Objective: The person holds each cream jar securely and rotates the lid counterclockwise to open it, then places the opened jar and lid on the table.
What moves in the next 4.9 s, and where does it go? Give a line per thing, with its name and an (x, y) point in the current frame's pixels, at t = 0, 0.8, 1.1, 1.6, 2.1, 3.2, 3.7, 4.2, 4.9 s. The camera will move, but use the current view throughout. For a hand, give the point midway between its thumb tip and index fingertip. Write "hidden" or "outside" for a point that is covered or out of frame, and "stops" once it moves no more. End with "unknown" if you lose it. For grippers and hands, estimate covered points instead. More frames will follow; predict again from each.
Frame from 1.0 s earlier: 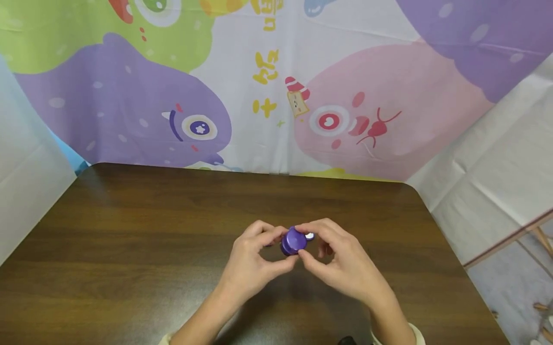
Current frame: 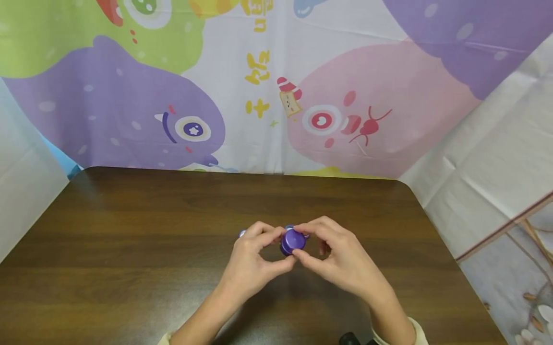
purple jar lid: (294, 241) (296, 244) (297, 246) (299, 250) (312, 247) (311, 252) stops
left hand: (289, 243) (289, 243) (290, 248) (291, 249) (289, 249) (287, 251) (289, 252) stops
right hand: (291, 241) (291, 240) (288, 240) (290, 246) (306, 244) (305, 247) (303, 250) (302, 251) (306, 252)

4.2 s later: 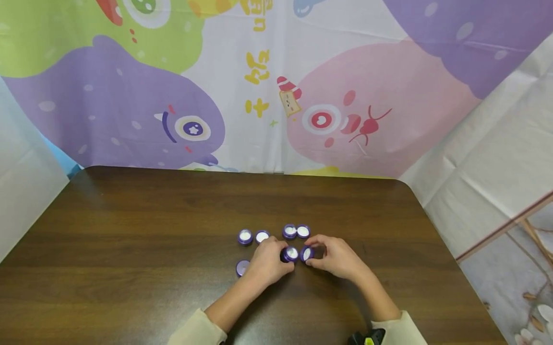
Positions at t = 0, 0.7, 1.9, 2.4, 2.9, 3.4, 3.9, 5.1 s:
left hand: (287, 254) (287, 255) (271, 242) (246, 241) (238, 254) (238, 260) (239, 267) (248, 259)
right hand: (301, 251) (306, 252) (300, 241) (285, 243) (271, 248) (262, 255) (253, 261) (248, 256)

